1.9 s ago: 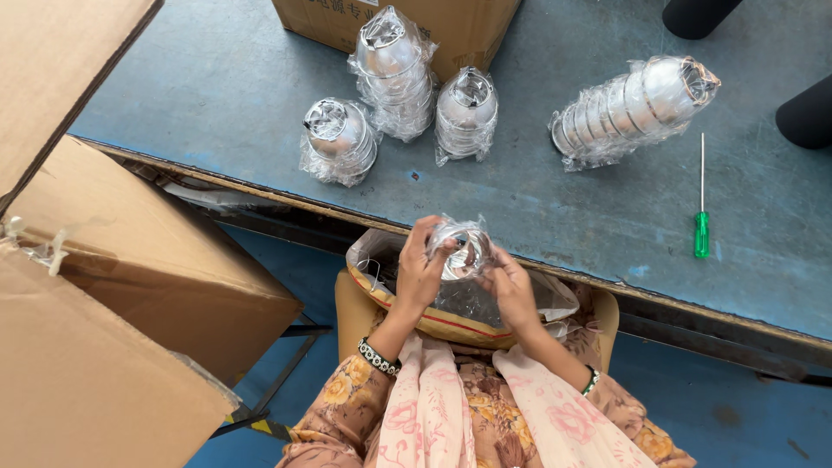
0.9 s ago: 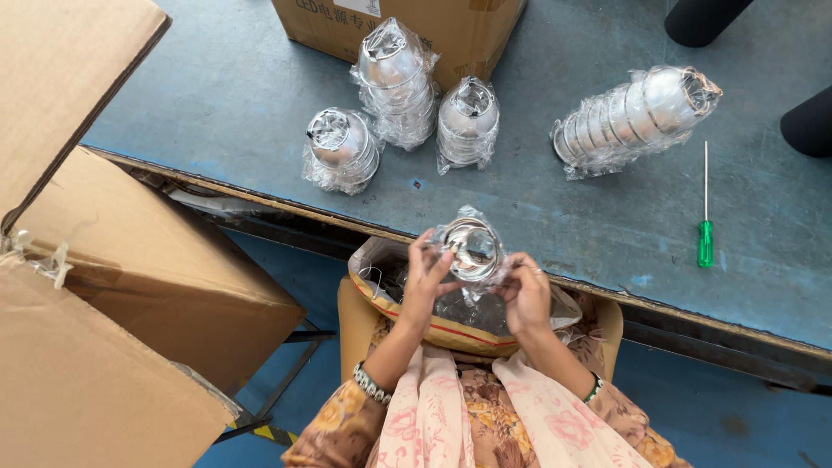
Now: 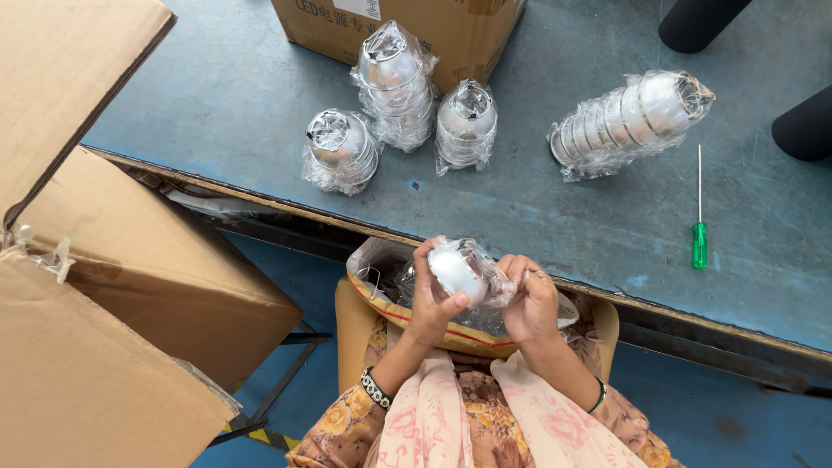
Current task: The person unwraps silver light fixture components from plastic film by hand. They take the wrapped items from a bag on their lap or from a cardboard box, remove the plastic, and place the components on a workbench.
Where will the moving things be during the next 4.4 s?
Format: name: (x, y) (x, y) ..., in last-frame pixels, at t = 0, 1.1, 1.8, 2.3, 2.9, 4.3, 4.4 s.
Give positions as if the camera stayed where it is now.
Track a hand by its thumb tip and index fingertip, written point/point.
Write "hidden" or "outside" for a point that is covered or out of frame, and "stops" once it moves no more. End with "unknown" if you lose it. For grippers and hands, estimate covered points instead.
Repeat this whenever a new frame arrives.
silver reflector cup: (456, 272) (471, 280) (386, 258) (406, 230) outside hidden hidden
clear plastic film: (487, 276) (506, 286) hidden hidden hidden hidden hidden
left hand: (464, 298)/(439, 237) (472, 300)/(452, 253) (368, 261)/(366, 245) (393, 231)/(385, 210) outside (535, 301)/(518, 243) (531, 291)/(517, 245)
right hand: (515, 279)/(517, 285) (510, 268)/(512, 265) (476, 317)/(468, 303) (488, 302)/(489, 277) (529, 326)/(526, 314) (546, 252)/(527, 226) (538, 257)/(536, 224)

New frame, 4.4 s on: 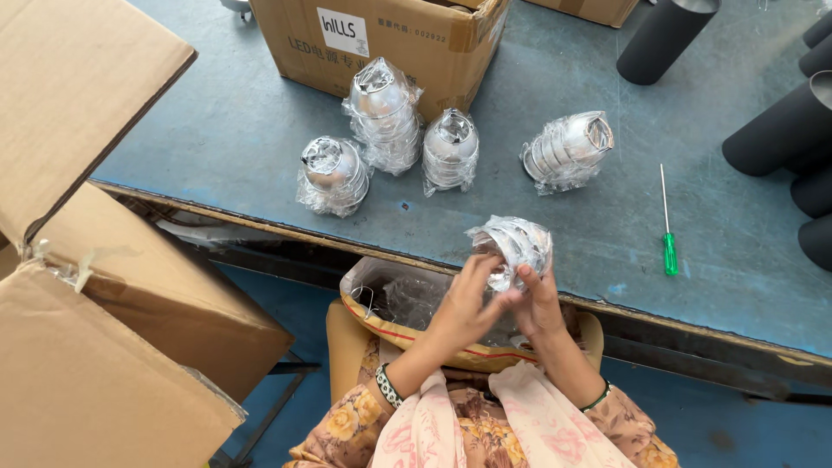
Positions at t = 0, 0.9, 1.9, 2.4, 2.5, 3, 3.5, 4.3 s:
silver reflector cup: (507, 252) (468, 282) (479, 301) (487, 292) (485, 291) (514, 282) (491, 291) (486, 296)
left hand: (519, 296)/(504, 255) (436, 279)/(452, 269) (447, 300)/(437, 299) (502, 365)/(488, 356) (503, 382)/(493, 371) (445, 309)/(435, 295) (462, 289)/(462, 279) (472, 316)/(460, 280)
right hand: (524, 265)/(521, 237) (504, 280)/(525, 243) (486, 313)/(484, 292) (491, 305)/(497, 290) (492, 304)/(499, 289) (536, 286)/(539, 272) (518, 289)/(517, 275) (511, 293)/(508, 273)

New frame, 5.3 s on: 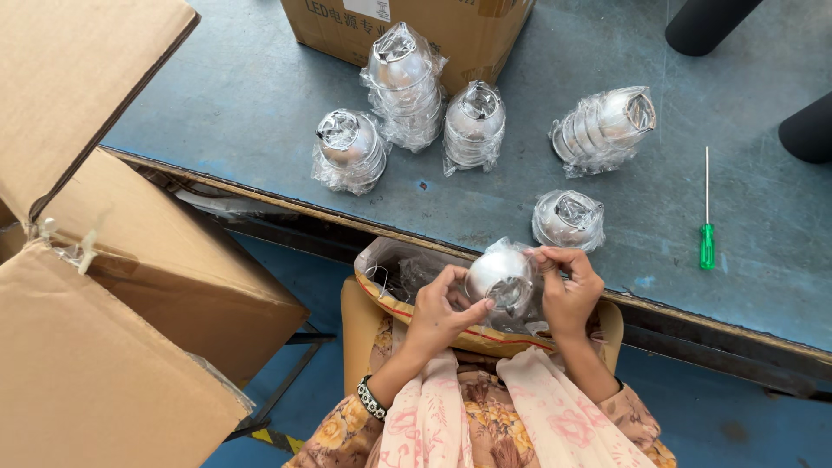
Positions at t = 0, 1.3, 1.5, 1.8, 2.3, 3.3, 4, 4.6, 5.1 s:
silver reflector cup: (568, 220) (568, 220) (568, 220) (568, 220) (570, 223) (548, 229) (520, 296) (504, 311) (484, 307)
right hand: (544, 251)/(547, 251) (487, 321)/(488, 297) (492, 317)/(502, 286) (491, 318)/(496, 291) (560, 275)/(597, 250) (581, 248)/(579, 229) (550, 278)/(535, 269) (533, 296)/(514, 293) (516, 323)/(483, 309)

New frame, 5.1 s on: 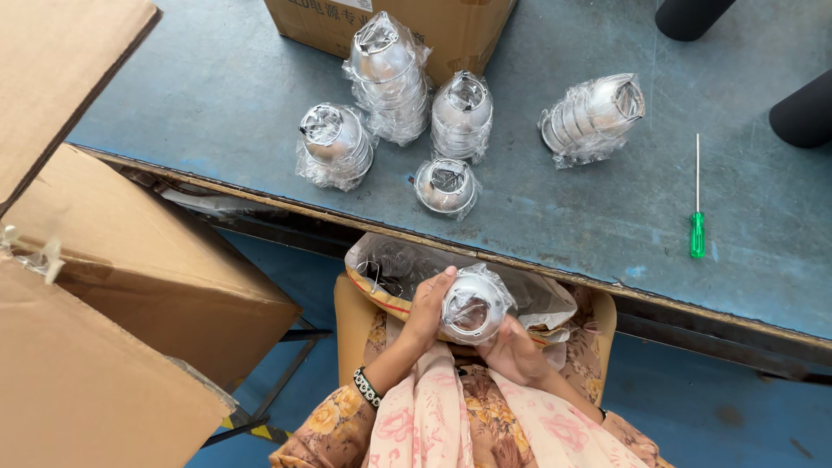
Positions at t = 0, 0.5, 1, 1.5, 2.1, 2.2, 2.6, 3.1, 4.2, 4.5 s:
silver reflector cup: (474, 306) (484, 315) (477, 313) (489, 311) (488, 288) (484, 290) (482, 298) (479, 305) (475, 326) (481, 322)
left hand: (451, 270)/(469, 282) (460, 280)/(476, 292) (453, 277)/(464, 289) (462, 281)/(466, 301) (476, 303)/(457, 259) (473, 304)/(458, 263) (472, 307)/(460, 284) (469, 316)/(451, 290) (455, 325)/(447, 320) (451, 316)/(446, 312)
right hand: (506, 321)/(474, 307) (489, 324)/(477, 300) (477, 332)/(467, 299) (489, 331)/(482, 295) (483, 298)/(491, 272) (480, 301)/(490, 275) (475, 309)/(483, 287) (471, 309)/(483, 289) (465, 324)/(468, 303) (481, 322)/(480, 298)

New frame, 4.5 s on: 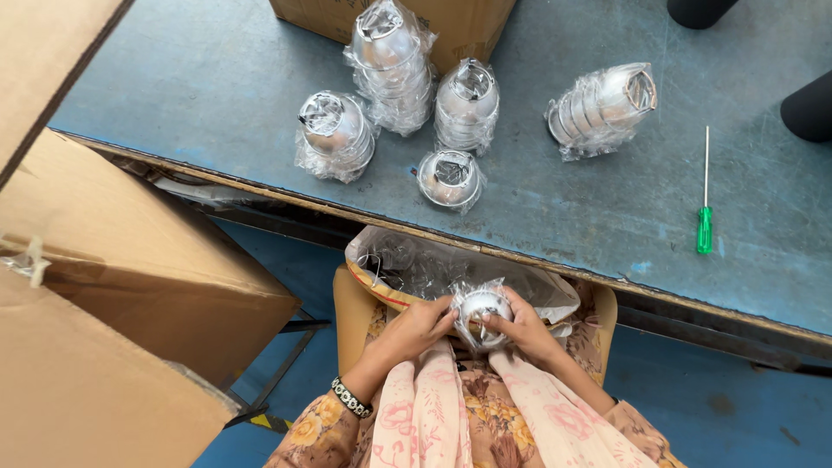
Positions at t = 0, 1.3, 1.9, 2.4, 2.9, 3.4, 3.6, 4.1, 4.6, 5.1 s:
silver reflector cup: (482, 316) (466, 306) (471, 286) (465, 290) (447, 271) (450, 264) (424, 251) hidden hidden hidden
clear plastic film: hidden (482, 301) (510, 285) (510, 285) (491, 295) (500, 276) (495, 277) hidden hidden hidden
left hand: (454, 311)/(448, 307) (458, 297)/(446, 272) (455, 297)/(450, 258) (455, 275)/(458, 248) (434, 247)/(439, 223) (434, 249)/(433, 230) (408, 230)/(414, 221) outside outside (461, 198)/(452, 147)
right hand: (484, 317)/(483, 293) (503, 300)/(487, 285) (519, 283)/(512, 273) (528, 280)/(521, 273) (491, 309)/(488, 286) (483, 302)/(484, 293) (496, 298)/(506, 289) (498, 306)/(498, 289) (505, 304)/(490, 285) (481, 324)/(469, 320)

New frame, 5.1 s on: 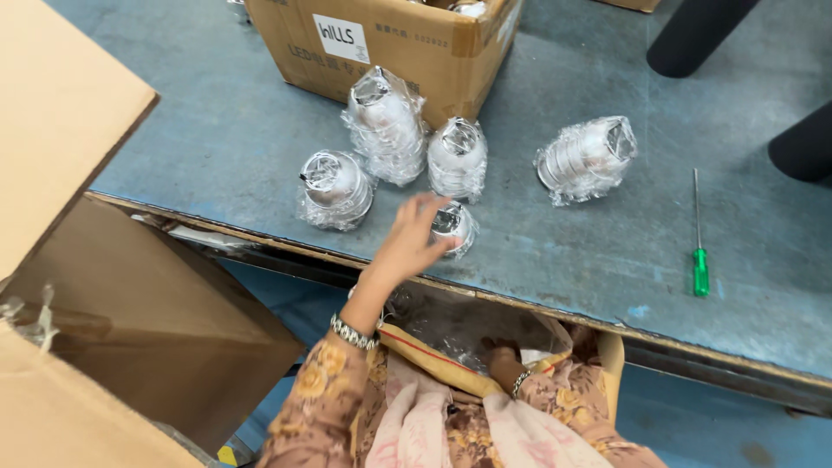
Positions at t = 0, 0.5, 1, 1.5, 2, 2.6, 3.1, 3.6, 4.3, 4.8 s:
silver reflector cup: (450, 226) (451, 228) (499, 339) (485, 369) (477, 364) (469, 369) (495, 346) (466, 349) (470, 341) (476, 374)
left hand: (459, 244)/(449, 196) (465, 262)/(448, 194) (487, 329)/(495, 312) (482, 369)/(471, 342) (475, 364)/(457, 325) (454, 357)/(452, 337) (417, 314)/(422, 304) (446, 336)/(449, 314) (440, 314)/(448, 318) (459, 323)/(467, 324)
right hand: (490, 363)/(478, 358) (489, 354)/(474, 339) (495, 326)/(497, 285) (495, 359)/(484, 335) (488, 361)/(489, 337) (487, 368)/(473, 360) (508, 359)/(506, 331) (477, 351)/(483, 330) (502, 329)/(482, 324) (503, 340)/(471, 342)

